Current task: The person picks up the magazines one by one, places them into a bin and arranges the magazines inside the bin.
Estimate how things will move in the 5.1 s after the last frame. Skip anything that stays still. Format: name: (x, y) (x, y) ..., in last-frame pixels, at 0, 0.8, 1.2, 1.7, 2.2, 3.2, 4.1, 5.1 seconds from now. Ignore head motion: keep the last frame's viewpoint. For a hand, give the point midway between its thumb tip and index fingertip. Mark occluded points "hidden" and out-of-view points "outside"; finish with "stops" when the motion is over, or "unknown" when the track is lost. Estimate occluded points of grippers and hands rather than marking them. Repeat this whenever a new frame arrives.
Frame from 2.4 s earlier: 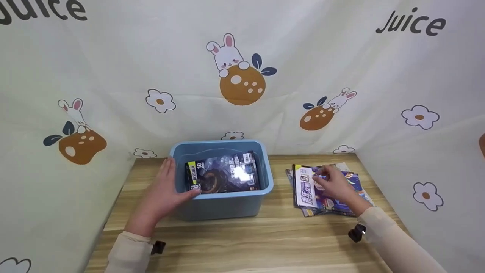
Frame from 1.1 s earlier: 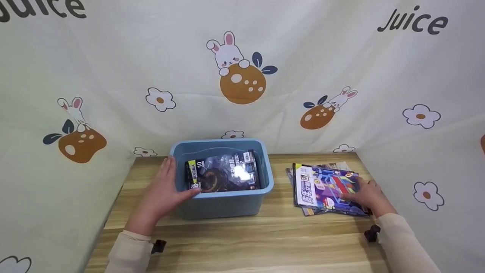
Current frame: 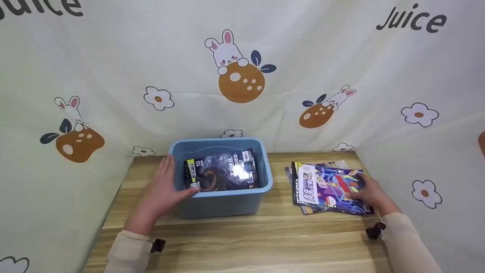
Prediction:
colorful purple magazine with white title band: (330, 187) (339, 187) (339, 179) (332, 169) (322, 159) (283, 152) (239, 156) (219, 164)
right hand: (350, 186) (357, 183) (359, 176) (353, 166) (345, 158) (305, 146) (261, 146) (234, 152)

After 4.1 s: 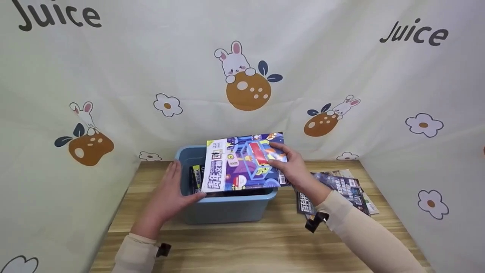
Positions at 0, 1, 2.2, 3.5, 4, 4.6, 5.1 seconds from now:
colorful purple magazine with white title band: (244, 162) (224, 170) (223, 179) (227, 182) stops
right hand: (266, 153) (240, 159) (239, 159) (343, 191) (350, 198) (349, 198) (352, 196)

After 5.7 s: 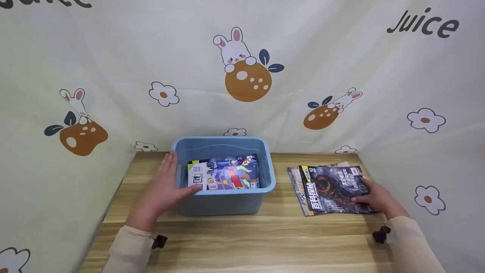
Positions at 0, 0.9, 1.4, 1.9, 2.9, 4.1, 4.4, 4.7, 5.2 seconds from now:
dark space-cover magazine with yellow label: (339, 188) (339, 187) (335, 174) (329, 162) (302, 147) (243, 149) (232, 152) (223, 157) (220, 159)
right hand: (354, 191) (355, 186) (355, 175) (351, 165) (326, 148) (267, 145) (255, 146) (245, 149) (240, 151)

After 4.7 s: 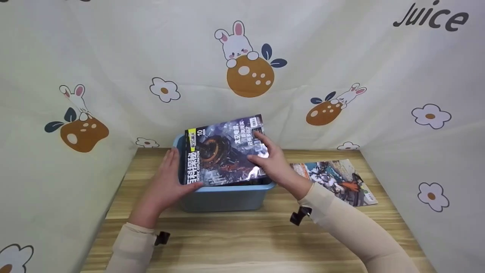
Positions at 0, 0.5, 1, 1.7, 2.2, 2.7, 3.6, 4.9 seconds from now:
dark space-cover magazine with yellow label: (225, 153) (222, 155) (225, 159) (225, 168) stops
right hand: (247, 145) (242, 148) (238, 149) (265, 147) (290, 155) (314, 166) (344, 179) (346, 185)

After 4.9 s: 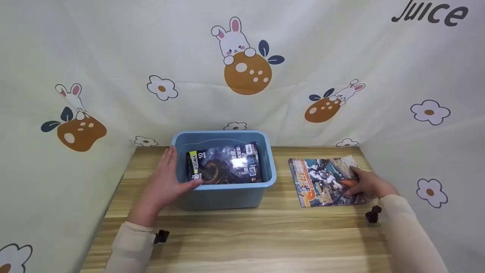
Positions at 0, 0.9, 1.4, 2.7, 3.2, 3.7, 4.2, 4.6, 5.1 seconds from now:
anime-cover magazine with orange title: (328, 180) (322, 182) (323, 168) (304, 141) (276, 139) (250, 145) (229, 149) (222, 152) (221, 154)
right hand: (345, 182) (342, 178) (346, 167) (335, 143) (307, 139) (280, 141) (257, 144) (248, 147) (242, 148)

